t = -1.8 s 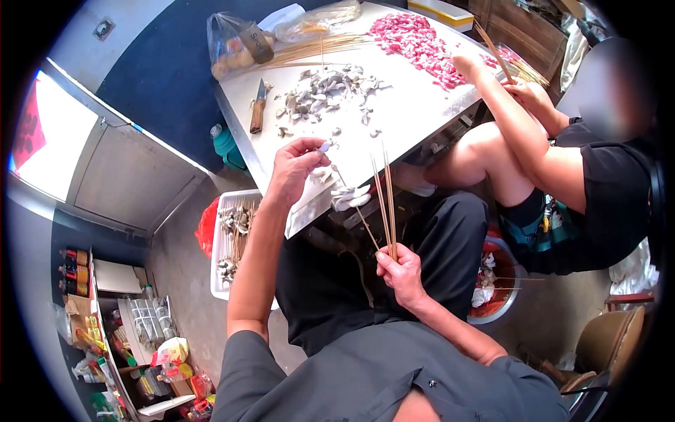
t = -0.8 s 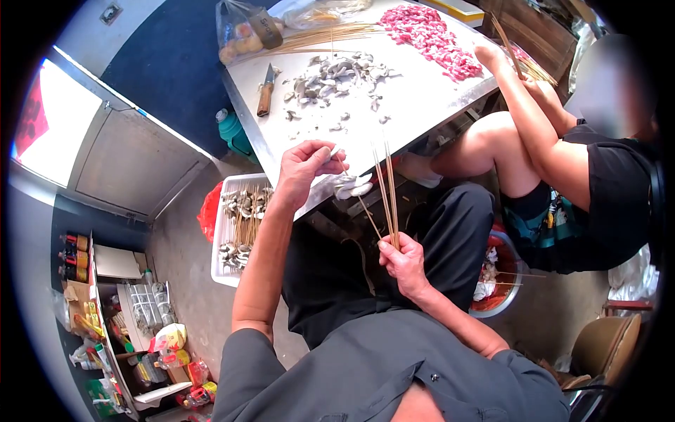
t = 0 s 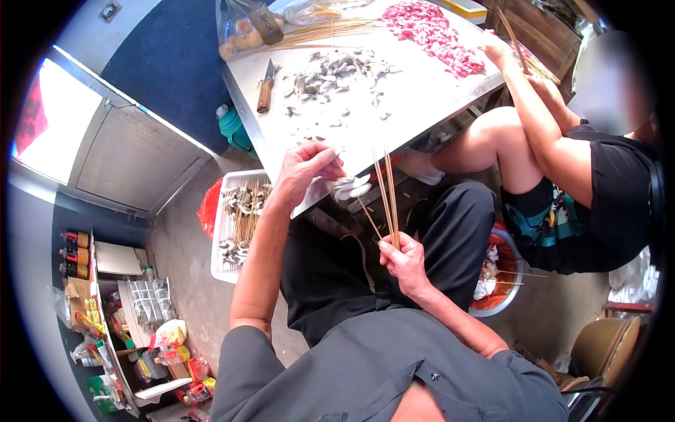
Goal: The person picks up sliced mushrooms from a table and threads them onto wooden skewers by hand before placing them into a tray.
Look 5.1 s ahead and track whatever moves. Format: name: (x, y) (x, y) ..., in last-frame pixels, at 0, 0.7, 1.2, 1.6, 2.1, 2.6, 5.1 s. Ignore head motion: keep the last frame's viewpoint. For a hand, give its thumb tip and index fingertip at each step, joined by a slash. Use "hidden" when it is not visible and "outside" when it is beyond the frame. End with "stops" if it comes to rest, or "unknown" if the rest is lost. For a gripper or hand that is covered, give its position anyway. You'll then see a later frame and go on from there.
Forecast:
bunch of bare wooden skewers: (390, 200) (397, 186) (401, 185) (396, 183) (391, 191) stops
wooden skewer loaded with mushrooms: (353, 189) (361, 174) (367, 174) (361, 176) (355, 179) stops
sliced mushroom piece: hidden hidden hidden (311, 108) (340, 144) (345, 143) hidden
left hand: (332, 150)/(337, 156) (315, 116)/(316, 115) (296, 79)/(295, 78) (308, 102)/(310, 97) (335, 145)/(335, 139) (339, 146)/(341, 139) (333, 141)/(339, 134)
right hand: (382, 243)/(383, 245) (386, 232)/(386, 234) (391, 228)/(390, 232) (388, 230)/(387, 233) (383, 237)/(384, 239) stops

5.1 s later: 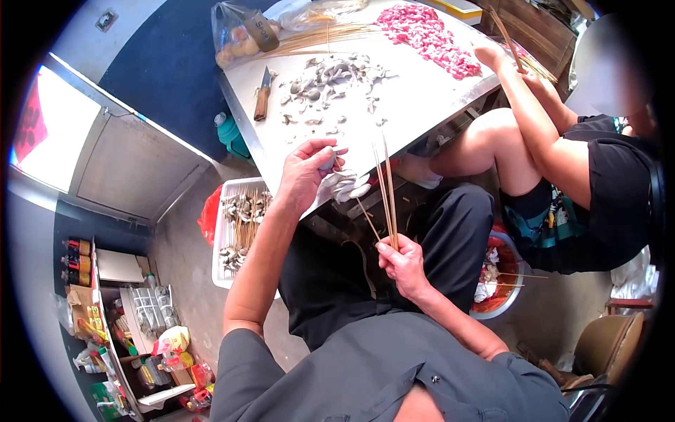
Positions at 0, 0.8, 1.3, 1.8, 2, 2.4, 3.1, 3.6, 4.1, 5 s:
wooden skewer loaded with mushrooms: (351, 188) (372, 211) (361, 202) (366, 204) (364, 199) (355, 207) (351, 213) (361, 202) (366, 200) (369, 199)
sliced mushroom piece: (329, 160) (362, 195) hidden hidden hidden hidden hidden hidden hidden hidden
sliced mushroom piece: hidden hidden hidden (316, 109) (320, 124) (331, 166) (346, 198) hidden hidden hidden
left hand: (329, 150)/(335, 142) (368, 195)/(360, 177) (327, 148)/(328, 142) (313, 115)/(314, 108) (316, 127)/(318, 124) (324, 164)/(329, 162) (339, 197)/(340, 195) (327, 92)/(336, 84) (316, 103)/(316, 101) (305, 97)/(308, 94)

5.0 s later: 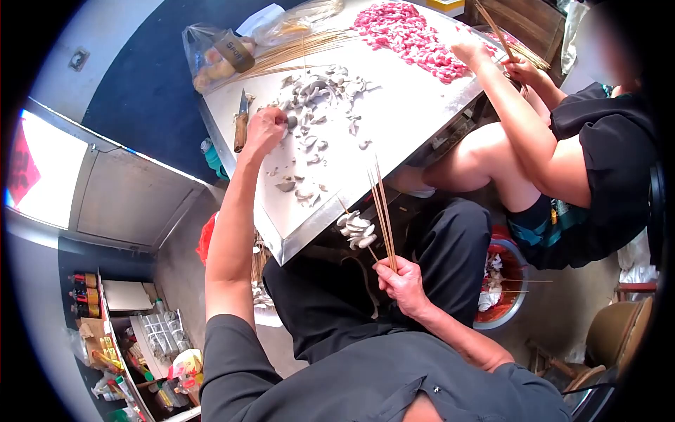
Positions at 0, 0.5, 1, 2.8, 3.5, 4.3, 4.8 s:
bunch of bare wooden skewers: (384, 222) (380, 224) (374, 227) (374, 230) (375, 231) (372, 242) (375, 227)
wooden skewer loaded with mushrooms: (358, 230) (354, 234) (348, 240) (344, 245) (346, 244) (352, 266) (357, 255)
sliced mushroom piece: (290, 122) (282, 126) (281, 142) (311, 214) (325, 211) (342, 248) hidden
left hand: (282, 123)/(285, 119) (283, 129)/(277, 128) (283, 137)/(279, 134) (304, 204)/(309, 203) (317, 209)/(323, 208) (342, 247)/(343, 247) (321, 205)/(328, 206)
right hand: (380, 266)/(376, 270) (376, 271)/(374, 273) (372, 277)/(370, 280) (369, 281)/(366, 283) (371, 281)/(369, 284) (368, 288)/(361, 285) (369, 275)/(365, 274)

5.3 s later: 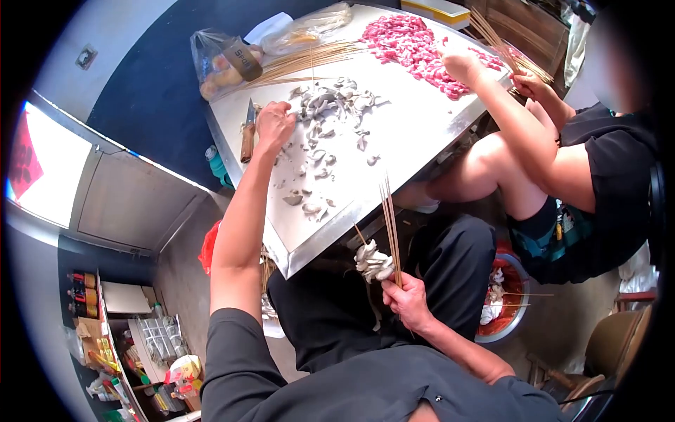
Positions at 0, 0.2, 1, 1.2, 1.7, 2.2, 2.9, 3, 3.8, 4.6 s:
bunch of bare wooden skewers: (391, 238) (392, 237) (384, 242) (389, 238) (383, 242) (384, 245) (390, 246) (389, 244) (395, 244) (379, 249)
wooden skewer loaded with mushrooms: (373, 262) (375, 260) (367, 269) (369, 264) (363, 267) (366, 270) (367, 262) (366, 262) (372, 258) (358, 266)
sliced mushroom piece: hidden hidden (297, 123) (313, 154) (345, 222) (354, 238) (359, 245) (358, 244) (365, 241) (350, 249)
sliced mushroom piece: hidden hidden hidden hidden hidden hidden hidden hidden (303, 169) (318, 228)
left hand: (290, 113)/(290, 108) (303, 101)/(303, 96) (298, 128)/(298, 125) (308, 157)/(311, 148) (331, 219)/(335, 217) (341, 234)/(337, 236) (316, 192)/(317, 188) (304, 161)/(303, 159) (315, 173)/(310, 151) (316, 217)/(319, 215)
right hand: (385, 280)/(380, 279) (385, 279)/(380, 279) (380, 288)/(374, 286) (381, 285)/(375, 284) (376, 288)/(371, 286) (377, 291)/(371, 289) (382, 293)/(376, 292) (381, 292)/(375, 292) (386, 289)/(380, 290) (375, 296)/(369, 296)

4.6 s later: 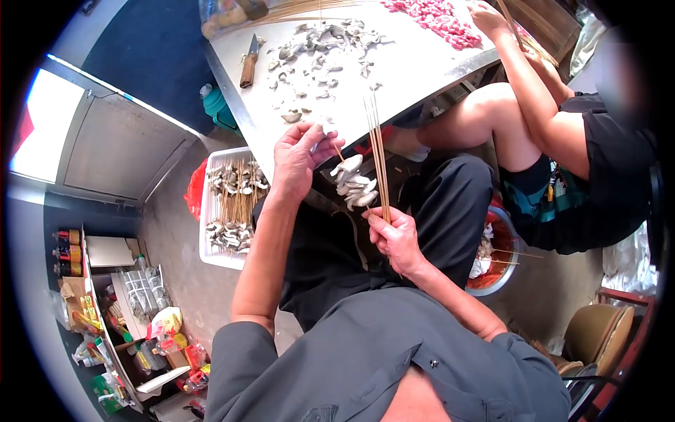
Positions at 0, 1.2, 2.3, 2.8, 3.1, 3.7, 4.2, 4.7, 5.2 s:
bunch of bare wooden skewers: (379, 167) (378, 174) (308, 179) (315, 194) (329, 211) (330, 227) (323, 230) (334, 220) (334, 219)
wooden skewer loaded with mushrooms: (355, 183) (356, 196) (288, 186) (259, 183) (235, 194) (233, 202) stops
sliced mushroom piece: (317, 138) (345, 172) hidden hidden hidden hidden hidden hidden hidden
left hand: (317, 126)/(320, 127) (343, 169)/(341, 172) (307, 195)/(297, 182) (264, 194)/(267, 182) (240, 204)/(240, 195) (240, 212)/(241, 201) stops
right hand: (372, 215)/(365, 217) (371, 222)/(364, 223) (333, 227)/(327, 220) (343, 238)/(340, 235) (356, 250)/(353, 250) (345, 268)/(350, 265) (339, 274)/(348, 270) (342, 267)/(352, 268) (344, 263)/(349, 266)

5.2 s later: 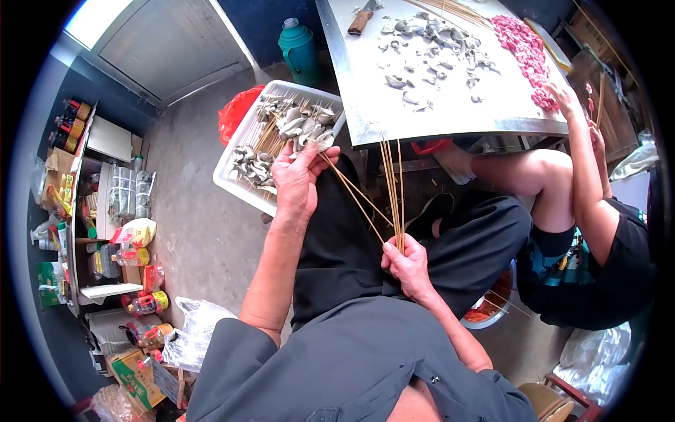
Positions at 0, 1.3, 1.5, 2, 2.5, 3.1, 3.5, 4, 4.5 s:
bunch of bare wooden skewers: (394, 196) (407, 192) (405, 195) (420, 194) (405, 193) (410, 200) (410, 204) (402, 179) (412, 180)
wooden skewer loaded with mushrooms: (307, 129) (328, 142) (335, 146) (347, 151) (345, 160) (357, 177) (365, 191) (377, 196) (382, 209)
left hand: (312, 143)/(313, 133) (325, 143)/(330, 134) (334, 150)/(341, 141) (349, 157)/(354, 151) (324, 136)/(327, 131) (341, 157)/(345, 151) (353, 171)/(356, 166) (365, 174)/(368, 172) (374, 190)/(378, 187)
right hand: (386, 243)/(388, 248) (389, 243)/(391, 249) (388, 247)/(390, 253) (394, 243)/(396, 248) (391, 245)/(393, 250) (392, 252)/(392, 256) (390, 257)/(391, 261) (390, 228)/(388, 229) (388, 229)/(385, 231)

